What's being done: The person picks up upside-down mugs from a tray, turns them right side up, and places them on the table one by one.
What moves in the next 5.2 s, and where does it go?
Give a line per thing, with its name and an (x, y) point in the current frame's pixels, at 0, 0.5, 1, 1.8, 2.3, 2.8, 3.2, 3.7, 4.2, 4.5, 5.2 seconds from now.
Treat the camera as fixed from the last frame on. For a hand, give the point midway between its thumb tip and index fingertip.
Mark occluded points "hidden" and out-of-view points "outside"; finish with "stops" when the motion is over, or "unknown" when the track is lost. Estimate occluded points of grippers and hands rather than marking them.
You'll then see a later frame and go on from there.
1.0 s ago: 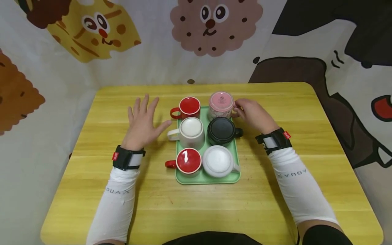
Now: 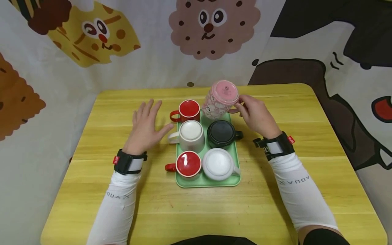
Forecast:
pink ghost-patterned mug: (220, 99) (214, 99) (208, 100) (202, 102) (202, 101) (203, 100) (192, 94) (167, 87) (154, 93) (153, 97) (158, 106)
left hand: (168, 113) (183, 117) (193, 121) (199, 127) (197, 130) (190, 129) (177, 117) (154, 105) (147, 102) (146, 103) (151, 109)
right hand: (237, 103) (232, 108) (225, 113) (216, 122) (211, 122) (207, 126) (209, 126) (237, 111) (248, 111) (249, 113) (247, 116)

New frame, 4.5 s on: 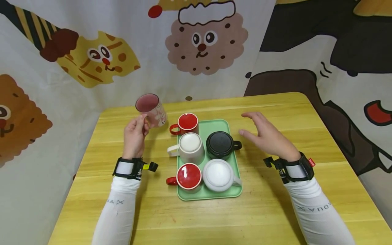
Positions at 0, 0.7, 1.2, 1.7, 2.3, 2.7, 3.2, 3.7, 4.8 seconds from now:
pink ghost-patterned mug: (151, 111) (156, 119) stops
black mug: (219, 145) (219, 145) (219, 145) (220, 144) (219, 139) (216, 131) (205, 129) (208, 125) (203, 133)
left hand: (146, 117) (150, 122) (149, 127) (144, 127) (146, 120) (174, 124) (203, 134) (199, 133) (209, 140)
right hand: (243, 122) (242, 125) (240, 129) (236, 142) (237, 143) (234, 136) (228, 136) (231, 134) (226, 142)

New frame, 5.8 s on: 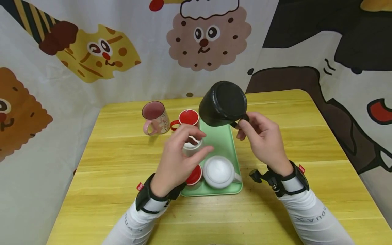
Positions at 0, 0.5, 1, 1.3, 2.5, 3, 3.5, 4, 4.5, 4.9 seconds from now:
black mug: (222, 104) (220, 102) (211, 111) (212, 111) (168, 85) (175, 87) (183, 96) (185, 99) (186, 103) (184, 103)
left hand: (211, 144) (222, 140) (218, 138) (218, 138) (173, 108) (173, 102) (178, 104) (182, 105) (181, 110) (178, 110)
right hand: (241, 122) (236, 127) (225, 133) (224, 134) (228, 126) (236, 122) unknown

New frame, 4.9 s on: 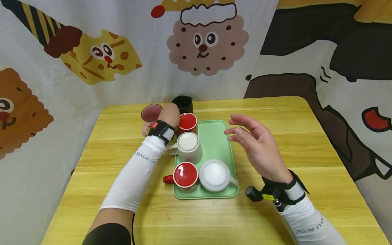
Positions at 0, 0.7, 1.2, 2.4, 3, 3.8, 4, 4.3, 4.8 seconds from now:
pink ghost-patterned mug: (151, 116) (157, 120) (155, 114) (154, 108) stops
wide white mug: (215, 176) (215, 176) (215, 176) (215, 176) (214, 173) (217, 164) (217, 155) (214, 136) (208, 110)
left hand: (177, 113) (151, 121) (143, 115) (157, 122) (168, 139) (175, 145) (179, 145) (187, 143) (206, 137)
right hand: (235, 123) (236, 123) (236, 123) (236, 166) (231, 181) (234, 174) (235, 167) (231, 151) (219, 131)

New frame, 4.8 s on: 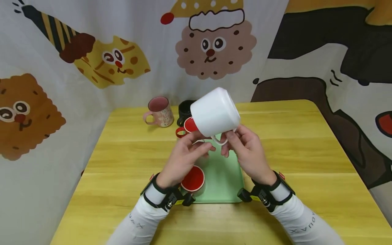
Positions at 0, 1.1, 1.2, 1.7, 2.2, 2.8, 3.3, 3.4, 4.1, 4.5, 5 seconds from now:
wide white mug: (215, 112) (224, 103) (221, 99) (216, 100) (218, 104) (217, 110) stops
left hand: (213, 140) (213, 125) (209, 117) (205, 99) (210, 102) (210, 107) (210, 108) (209, 109) (210, 107) (203, 101) (188, 115)
right hand: (227, 134) (220, 144) (222, 148) (222, 166) (223, 165) (224, 164) (223, 164) (223, 164) (224, 165) (222, 164) (220, 163)

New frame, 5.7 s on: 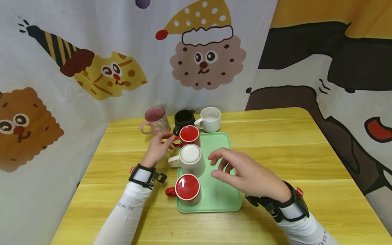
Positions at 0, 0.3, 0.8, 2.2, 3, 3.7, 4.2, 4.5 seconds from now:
red mug: (190, 136) (190, 136) (191, 136) (192, 135) (191, 129) (201, 115) (209, 111) (214, 117)
left hand: (175, 136) (178, 138) (182, 141) (183, 143) (180, 137) (186, 127) (193, 129) (198, 135)

